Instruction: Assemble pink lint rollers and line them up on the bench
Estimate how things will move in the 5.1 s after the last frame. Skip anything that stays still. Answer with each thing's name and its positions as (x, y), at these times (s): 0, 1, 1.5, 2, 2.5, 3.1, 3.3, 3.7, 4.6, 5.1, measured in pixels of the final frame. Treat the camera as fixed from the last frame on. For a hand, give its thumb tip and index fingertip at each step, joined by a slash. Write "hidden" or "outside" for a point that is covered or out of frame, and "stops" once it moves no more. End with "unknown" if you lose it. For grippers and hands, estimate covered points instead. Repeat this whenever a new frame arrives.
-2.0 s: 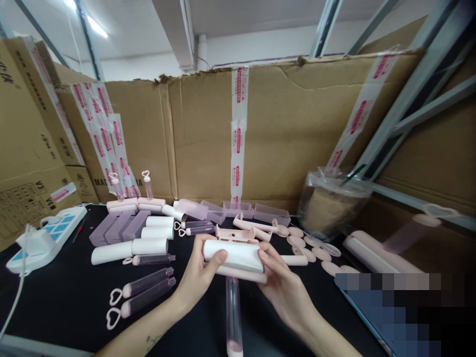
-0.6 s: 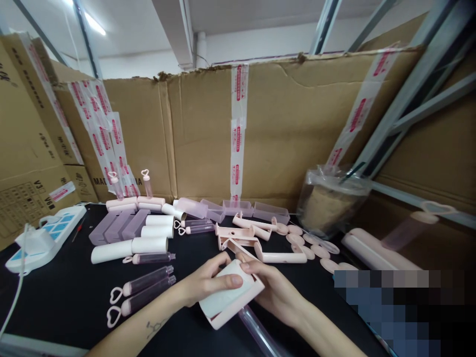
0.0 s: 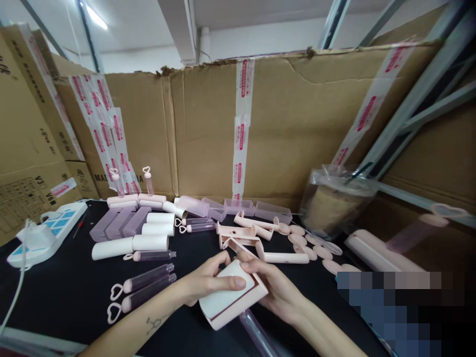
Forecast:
pink lint roller with heart handle: (234, 296) (225, 301) (221, 287) (234, 249) (240, 256) (238, 252) (234, 246) (234, 247) (228, 243) (220, 240)
translucent purple roller cover: (193, 205) (193, 205) (193, 205) (193, 205) (193, 205) (201, 200) (226, 193) (235, 224) (228, 231) (218, 228)
left hand: (246, 282)/(232, 270) (246, 323)/(231, 296) (238, 301)/(233, 266) (228, 265)/(221, 232) (229, 269)/(222, 236) (231, 263)/(219, 236) (227, 255)/(213, 230) (225, 256)/(213, 224) (218, 250)/(203, 208) (212, 237)/(208, 224)
right hand: (241, 263)/(249, 266) (240, 263)/(242, 279) (238, 270)/(229, 254) (261, 241)/(250, 233) (225, 201)/(226, 197) (208, 198)/(211, 192) (242, 190)/(238, 185) (255, 226)/(249, 211) (248, 246)/(239, 219) (241, 250)/(217, 246)

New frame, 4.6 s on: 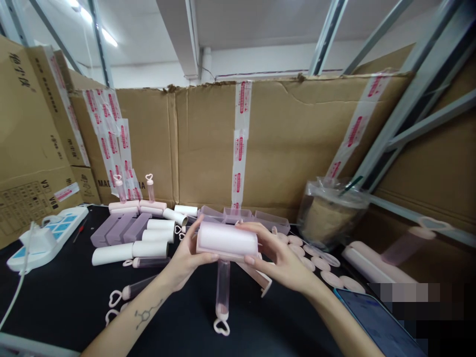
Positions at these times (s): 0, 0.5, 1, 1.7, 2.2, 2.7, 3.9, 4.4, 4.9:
pink lint roller with heart handle: (227, 250) (220, 247) (229, 233) (204, 189) (175, 197) hidden (179, 207) stops
translucent purple roller cover: (228, 238) (218, 235) (219, 229) (201, 194) (173, 202) hidden hidden hidden hidden
pink roller frame: (256, 277) (256, 277) (256, 277) (256, 277) (256, 277) (256, 277) (246, 278) (256, 265) (247, 289)
clear purple handle with heart loop: (199, 235) (199, 235) (199, 235) (199, 235) (199, 235) (199, 235) (199, 235) (204, 250) (206, 248)
white adhesive roll: (186, 211) (186, 211) (186, 211) (188, 211) (196, 219) (196, 219) (199, 220) (195, 219) (195, 219)
left hand: (218, 256)/(204, 216) (211, 243)/(208, 231) (193, 226)/(209, 235) (190, 211)/(186, 205) (204, 221)/(192, 211) (204, 221)/(190, 211) (213, 221)/(209, 205) (196, 255)/(197, 254) (197, 257)/(198, 250)
right hand: (247, 253)/(238, 227) (239, 257)/(217, 253) (235, 245)/(230, 228) (205, 194)/(209, 184) (180, 196)/(180, 191) unknown

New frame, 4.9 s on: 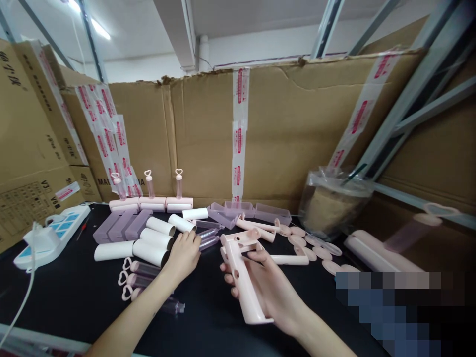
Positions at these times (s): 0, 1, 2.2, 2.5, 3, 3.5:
pink roller frame: (244, 281) (239, 249) (241, 247) (236, 253) (250, 283) (241, 294)
clear purple handle with heart loop: (207, 242) (213, 250) (214, 253) (213, 253) (218, 272) (215, 283)
left hand: (198, 250)/(199, 244) (215, 256)/(216, 243) (217, 258)/(215, 250) (217, 259)/(216, 245) (225, 276)/(221, 271) (222, 287)/(216, 279)
right hand: (241, 253)/(231, 254) (241, 248)/(236, 233) (238, 255)/(238, 243) (235, 254)/(234, 240) (272, 232)/(265, 246) (224, 225)/(223, 229)

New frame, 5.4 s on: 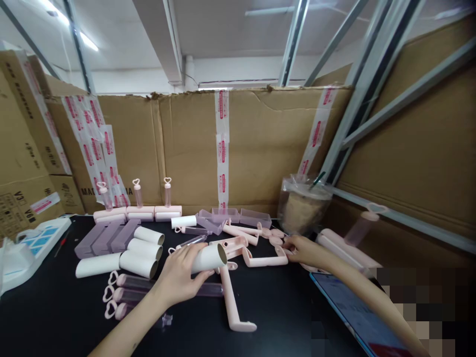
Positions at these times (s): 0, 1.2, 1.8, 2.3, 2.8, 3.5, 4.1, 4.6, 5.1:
white adhesive roll: (207, 258) (209, 262) (202, 267) (206, 264) (197, 243) (202, 247) (203, 248) (205, 252) (211, 267)
round pink end cap: (289, 245) (224, 257) hidden hidden hidden hidden hidden hidden hidden
round pink end cap: hidden hidden (273, 239) (275, 237) (223, 244) (222, 250) (223, 251) (223, 263) (223, 283)
left hand: (209, 270)/(209, 246) (213, 277)/(211, 252) (203, 257)/(193, 240) (201, 252)/(191, 241) (189, 236)/(191, 231) (191, 239)/(191, 239) (192, 240)/(192, 235) (195, 242)/(193, 229) (204, 251)/(204, 235)
right hand: (284, 254)/(288, 255) (224, 268)/(219, 256) (263, 231)/(266, 233) (272, 233)/(276, 234) (227, 252)/(229, 242) (227, 260)/(221, 237) (226, 261)/(222, 240) (222, 270)/(222, 251) (216, 296)/(207, 260)

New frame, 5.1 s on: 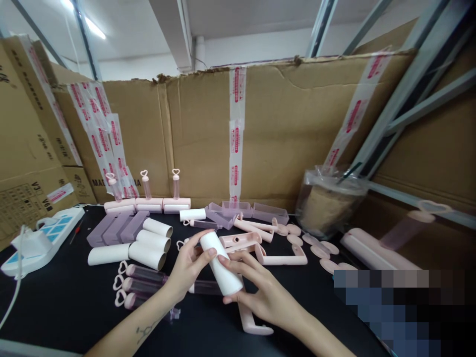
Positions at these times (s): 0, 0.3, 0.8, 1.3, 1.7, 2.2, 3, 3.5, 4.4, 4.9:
pink roller frame: (246, 312) (246, 312) (246, 312) (246, 312) (246, 312) (244, 281) (240, 281) (238, 283) (232, 277) (233, 277)
clear purple handle with heart loop: (207, 288) (207, 288) (207, 288) (207, 288) (226, 292) (224, 282) (213, 315) (220, 324) (235, 325) (233, 325)
white adhesive roll: (221, 264) (224, 269) (223, 273) (238, 282) (272, 252) (279, 250) (248, 257) (241, 261) (226, 257) (226, 258)
round pink end cap: (235, 284) (235, 301) (232, 307) (249, 320) (296, 266) (316, 263) (276, 270) (267, 273) hidden hidden
left hand: (214, 248)/(214, 230) (216, 250)/(217, 232) (214, 246)/(220, 237) (225, 257)/(224, 243) (235, 316)/(242, 263) (232, 293)/(231, 240) (241, 295)/(226, 241) (215, 241)/(212, 252) (224, 251)/(214, 250) (226, 254)/(216, 251)
right hand: (226, 296)/(217, 257) (230, 319)/(220, 259) (232, 312)/(221, 263) (241, 314)/(235, 255) (290, 257)/(264, 232) (316, 253)/(285, 235) (272, 264)/(247, 243) (265, 265)/(239, 245) (249, 254)/(251, 262) (253, 254)/(255, 261)

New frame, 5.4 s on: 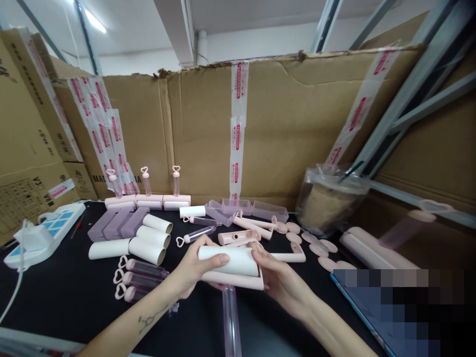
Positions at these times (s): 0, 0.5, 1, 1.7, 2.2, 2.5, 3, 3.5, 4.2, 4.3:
pink roller frame: (233, 280) (230, 278) (228, 277) (223, 270) (227, 253) (226, 253) (224, 255) (223, 252) stops
clear purple handle with heart loop: (232, 322) (230, 322) (224, 320) (223, 315) (224, 298) (216, 292) (213, 294) (212, 292) (208, 284) (207, 284)
white adhesive roll: (228, 261) (226, 258) (223, 257) (222, 254) (230, 239) (228, 238) stops
translucent purple roller cover: (219, 212) (219, 212) (219, 212) (219, 212) (219, 212) (219, 212) (219, 212) (225, 197) (233, 224) (233, 224)
left hand: (228, 255)/(216, 252) (227, 255)/(214, 251) (225, 253)/(212, 249) (211, 238)/(212, 243) (236, 276)/(239, 268) (231, 268)/(231, 267) (230, 268)/(228, 269) (229, 264)/(227, 265) (229, 261)/(224, 263) (228, 261)/(223, 262)

